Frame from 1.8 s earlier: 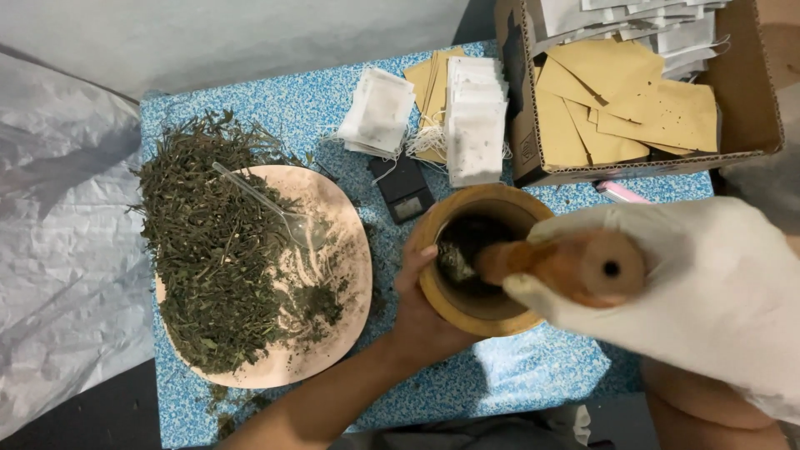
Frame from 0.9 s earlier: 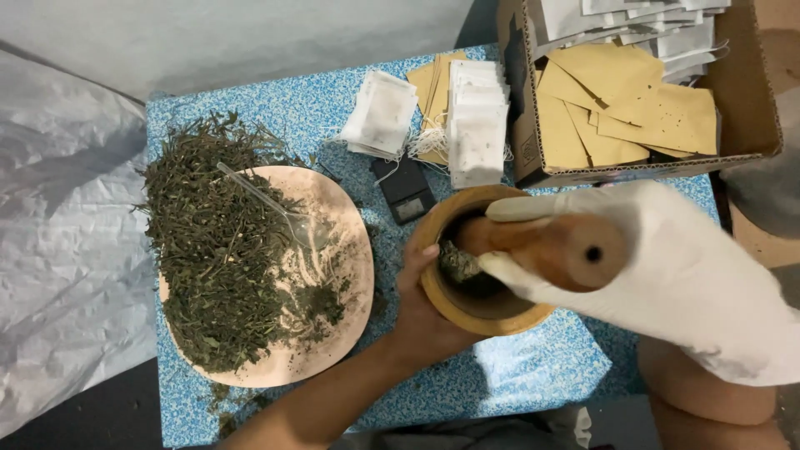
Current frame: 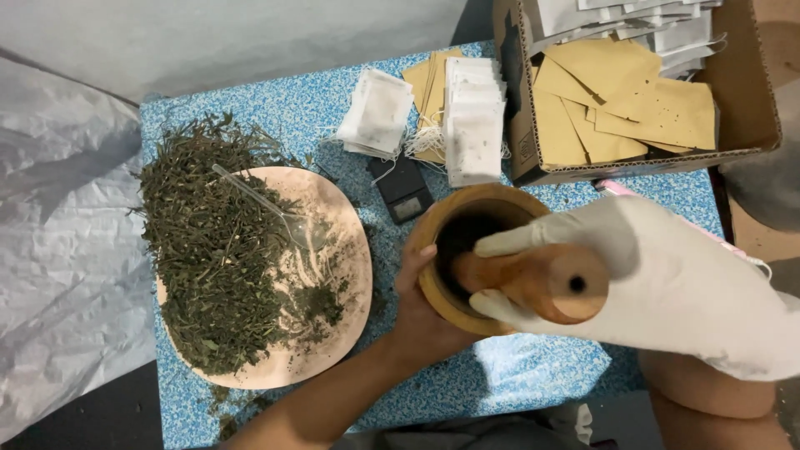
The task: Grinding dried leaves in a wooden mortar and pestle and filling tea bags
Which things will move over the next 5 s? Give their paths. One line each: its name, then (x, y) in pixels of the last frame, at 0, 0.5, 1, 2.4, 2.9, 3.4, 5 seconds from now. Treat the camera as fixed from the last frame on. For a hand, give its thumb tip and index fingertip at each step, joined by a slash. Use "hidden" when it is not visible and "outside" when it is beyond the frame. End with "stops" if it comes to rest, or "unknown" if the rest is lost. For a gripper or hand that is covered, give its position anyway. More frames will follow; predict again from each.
wooden pestle: (534, 279) (546, 255) (560, 246) (536, 270) (536, 279) (539, 286) (532, 267)
right hand: (631, 215)/(573, 216) (522, 306)/(517, 249) (584, 265)/(556, 226) (587, 276)/(561, 242) (609, 259)/(566, 214) (645, 225)/(590, 222) (637, 210)/(583, 204)

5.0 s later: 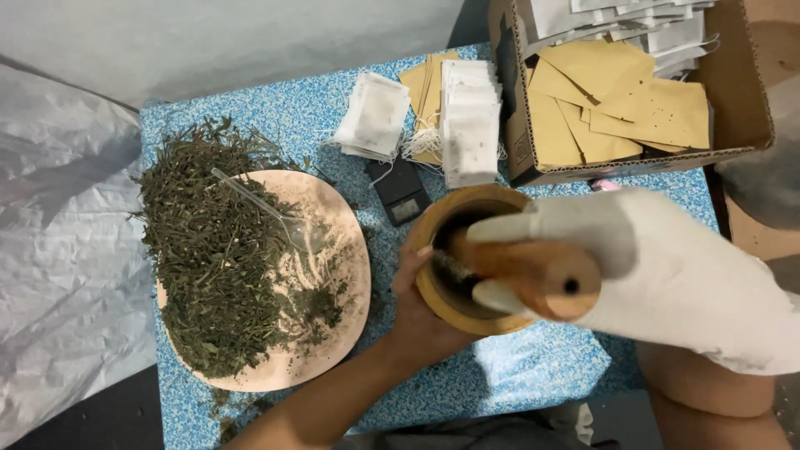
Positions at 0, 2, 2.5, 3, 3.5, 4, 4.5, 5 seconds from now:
wooden pestle: (528, 266) (544, 278) (549, 284) (547, 259) (558, 254) (539, 247) (547, 264) (552, 265)
left hand: (505, 310)/(429, 251) (505, 313)/(445, 248) (505, 313)/(430, 253) stops
right hand: (629, 209)/(577, 204) (608, 237)/(570, 187) (654, 234)/(609, 209) (603, 253)/(577, 228) (526, 286)/(524, 208) (523, 199)/(511, 226) (553, 219)/(543, 253) (561, 269)/(535, 293)

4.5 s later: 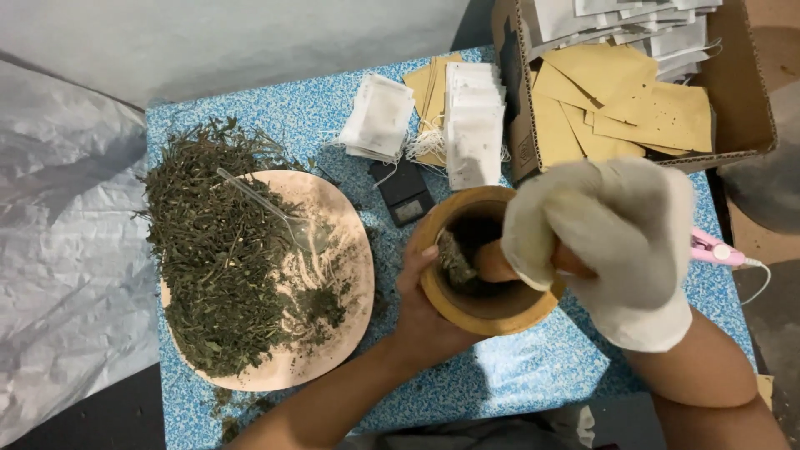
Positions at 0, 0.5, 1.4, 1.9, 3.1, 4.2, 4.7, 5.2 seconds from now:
wooden pestle: (548, 257) (552, 258) (551, 258) (554, 252) (522, 265) (535, 273) (542, 270) (544, 265)
right hand: (553, 213)/(543, 246) (561, 262)/(536, 286) (547, 241)/(538, 281) (549, 223)/(544, 260) (556, 254)/(533, 281) (520, 267)/(519, 302) (525, 254)/(522, 293) (516, 266)/(525, 304)

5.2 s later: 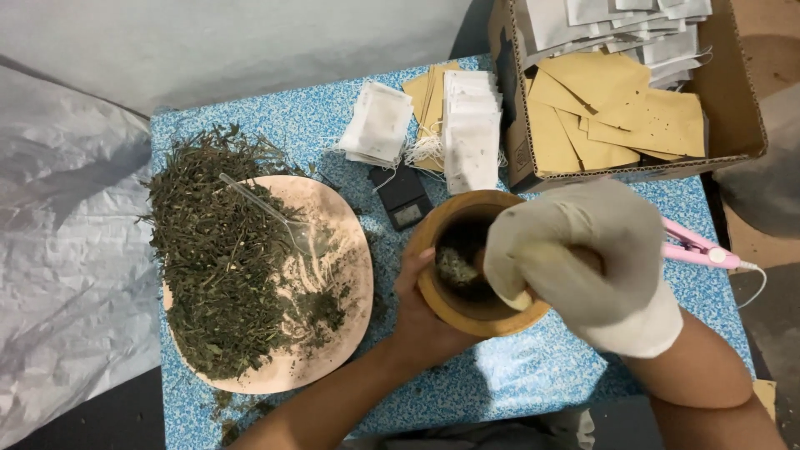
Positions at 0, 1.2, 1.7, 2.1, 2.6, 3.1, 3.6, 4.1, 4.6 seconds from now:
wooden pestle: (540, 262) (514, 280) (517, 277) (526, 271) (526, 280) (529, 269) (547, 262) (536, 241) (527, 240)
wooden mortar: (486, 262) (482, 262) (481, 263) (484, 262) (483, 263) (484, 261) (488, 264) (492, 257) (470, 234)
left hand: (501, 314)/(432, 253) (503, 315)/(427, 252) (503, 317)/(426, 251) (504, 311)/(430, 250) (505, 312)/(430, 250) (501, 312)/(432, 252) (503, 313)/(431, 254) (513, 301)/(440, 240) (495, 284)/(420, 227)
right hand: (513, 264)/(521, 300) (511, 296)/(503, 321) (520, 283)/(511, 308) (551, 287)/(545, 298) (524, 277)/(530, 303) (516, 232)/(514, 282) (535, 237)/(526, 266) (509, 276)/(498, 225) (502, 278)/(511, 231)

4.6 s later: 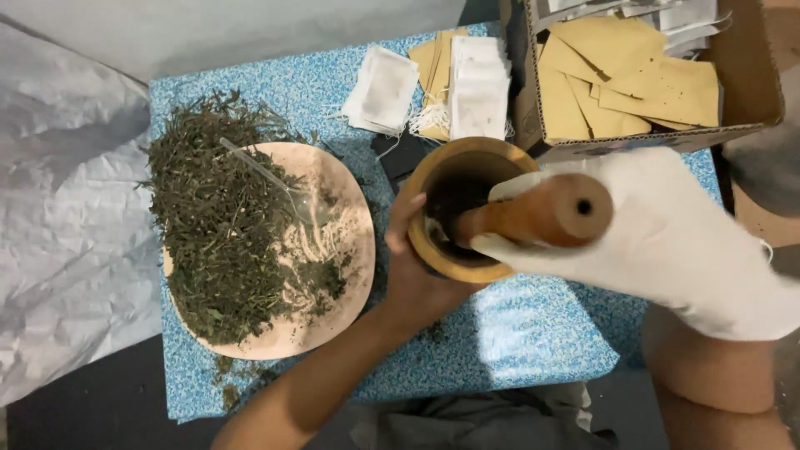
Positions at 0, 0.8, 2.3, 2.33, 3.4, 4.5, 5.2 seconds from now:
wooden pestle: (538, 216) (544, 213) (540, 205) (538, 207) (540, 222) (527, 211) (507, 215)
right hand: (509, 255)/(521, 206) (503, 251)/(506, 209) (492, 233)/(499, 188) (490, 230)/(493, 184) (506, 256)/(498, 216) (488, 240)/(498, 197) (501, 234)/(492, 176)

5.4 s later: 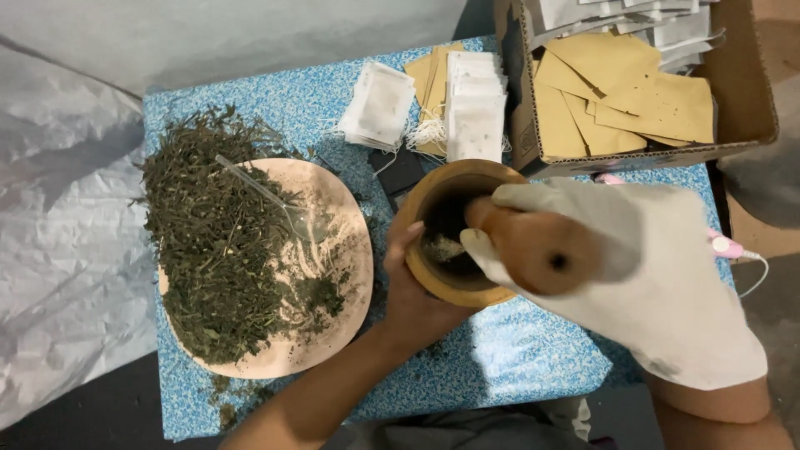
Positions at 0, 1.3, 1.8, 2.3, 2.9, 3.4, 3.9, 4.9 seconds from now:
wooden pestle: (531, 243) (501, 237) (517, 203) (542, 214) (536, 249) (549, 241) (524, 223) (507, 233)
right hand: (502, 247)/(505, 203) (502, 277)/(477, 209) (492, 228)/(515, 183) (493, 248)/(513, 197) (514, 309)/(517, 221) (508, 276)/(520, 219) (475, 241)/(501, 131) (442, 271)/(462, 232)

